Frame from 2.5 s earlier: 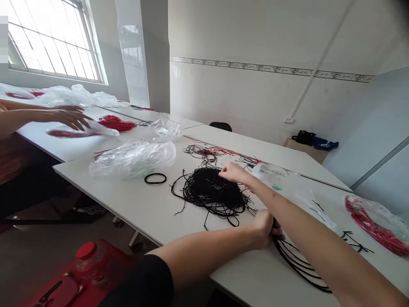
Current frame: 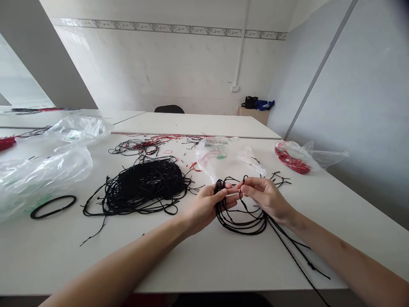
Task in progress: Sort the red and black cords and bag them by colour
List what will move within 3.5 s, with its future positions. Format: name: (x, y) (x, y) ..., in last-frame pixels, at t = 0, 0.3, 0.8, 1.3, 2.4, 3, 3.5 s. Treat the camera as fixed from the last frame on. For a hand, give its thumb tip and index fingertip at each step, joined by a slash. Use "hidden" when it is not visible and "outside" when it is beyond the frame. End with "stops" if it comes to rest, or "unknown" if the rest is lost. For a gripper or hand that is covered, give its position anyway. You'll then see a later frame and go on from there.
bundle of looped black cords: (246, 215) (241, 217) (244, 221) (237, 225) (232, 233) (248, 222) (250, 218)
black knotted cord: hidden hidden hidden hidden hidden (139, 115) (160, 118)
left hand: (230, 189)/(236, 187) (234, 195)/(240, 194) (237, 200)/(243, 199) (232, 201)/(240, 208) (226, 200)/(228, 202) stops
right hand: (242, 187)/(237, 189) (242, 181)/(242, 181) (240, 183)/(242, 191) (232, 225)/(228, 186) (152, 182)/(160, 182) (151, 36)/(153, 51) outside/(152, 22)

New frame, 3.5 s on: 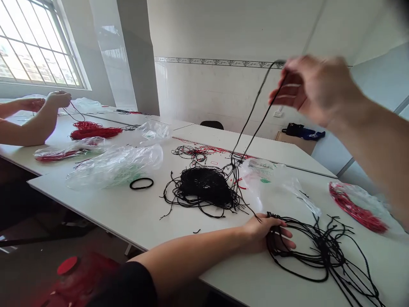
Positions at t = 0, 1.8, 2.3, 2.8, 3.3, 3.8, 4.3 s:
bundle of looped black cords: (313, 249) (297, 260) (310, 249) (318, 244) (300, 241) (302, 237) (298, 238)
black knotted cord: (249, 136) hidden (279, 166) (319, 201) (377, 253) hidden hidden
left hand: (282, 224)/(285, 227) (287, 227)/(290, 232) (281, 228)/(284, 230) (287, 222)/(287, 225) (295, 222)/(303, 221) (294, 215)/(301, 214) (290, 214)/(296, 214)
right hand: (294, 64)/(275, 78) (211, 181)/(213, 182) (310, 90)/(295, 91) unknown

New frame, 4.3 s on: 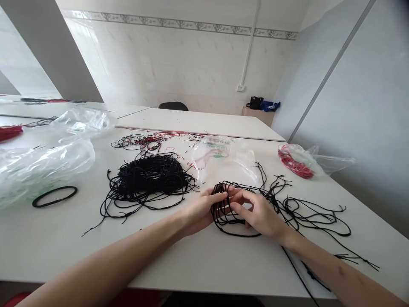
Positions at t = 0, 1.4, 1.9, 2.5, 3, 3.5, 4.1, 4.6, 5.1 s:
left hand: (229, 192)/(236, 189) (232, 196)/(246, 187) (234, 195)/(246, 190) (234, 196)/(248, 189) (236, 199)/(247, 189) (237, 201)/(245, 192) (237, 203)/(245, 191) (236, 198)/(245, 192) (235, 197)/(247, 190)
right hand: (233, 203)/(232, 205) (240, 199)/(235, 205) (238, 200)/(234, 203) (233, 206)/(230, 203) (233, 207)/(231, 207) (231, 213)/(228, 203) (233, 208)/(227, 204) (233, 207)/(231, 210) (236, 204)/(234, 211)

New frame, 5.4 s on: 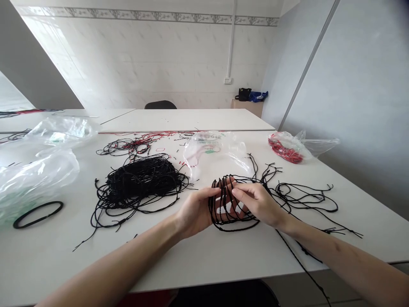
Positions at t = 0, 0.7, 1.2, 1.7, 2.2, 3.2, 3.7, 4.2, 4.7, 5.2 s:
bundle of looped black cords: (233, 206) (234, 206) (234, 208) (234, 207) (235, 208) (240, 209) (241, 209) (236, 219) (224, 226) (219, 233)
left hand: (220, 190)/(234, 181) (216, 187)/(233, 178) (218, 190)/(238, 184) (216, 187)/(236, 180) (215, 186)/(235, 181) (213, 180)/(243, 180) (212, 179)/(245, 185) (230, 200)/(237, 202) (192, 182)/(212, 195) (203, 193)/(200, 203)
right hand: (234, 191)/(232, 204) (232, 192)/(229, 203) (226, 202)/(222, 196) (231, 195)/(224, 195) (232, 193)/(227, 192) (230, 195)/(232, 203) (226, 200)/(227, 203) (225, 207)/(228, 206) (194, 183)/(190, 183) (119, 182)/(121, 181)

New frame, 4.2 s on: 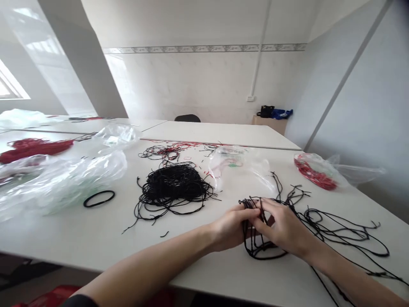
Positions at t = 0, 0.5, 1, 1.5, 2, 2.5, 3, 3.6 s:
bundle of looped black cords: (265, 232) (256, 235) (247, 242) (250, 234) (253, 231) (250, 233) (251, 239) (249, 234)
black knotted cord: hidden hidden hidden (166, 115) (150, 92) (186, 156) hidden hidden
left hand: (261, 211)/(267, 215) (227, 188)/(243, 203) (233, 201)/(229, 210) (232, 196)/(237, 209) (233, 199)/(236, 209) (233, 202)/(236, 211) (234, 210)/(234, 214) (234, 203)/(236, 211)
right hand: (253, 218)/(256, 218) (228, 190)/(222, 189) (163, 179)/(164, 179) (147, 40)/(148, 46) outside (169, 121)/(174, 123) (191, 211)/(193, 209) (176, 179)/(180, 179)

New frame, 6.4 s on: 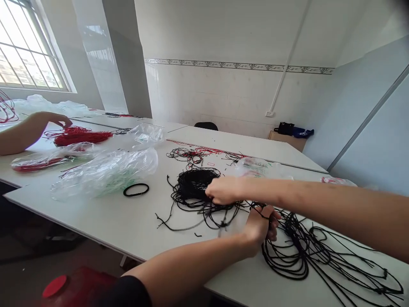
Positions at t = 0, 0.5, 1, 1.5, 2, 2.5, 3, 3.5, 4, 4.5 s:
bundle of looped black cords: (295, 243) (295, 241) (297, 240) (304, 236) (315, 240) (315, 239) (312, 237) (302, 240) stops
black knotted cord: hidden (221, 120) (330, 228) (317, 223) (313, 205) (309, 205) (312, 203) (304, 201) hidden hidden
left hand: (271, 211)/(274, 219) (273, 210)/(276, 219) (269, 201)/(276, 210) (285, 200)/(290, 211) (297, 209)/(308, 221) (293, 205)/(302, 211) (288, 203)/(297, 208) (290, 203)/(297, 201) (286, 200)/(294, 198) (287, 200)/(296, 201)

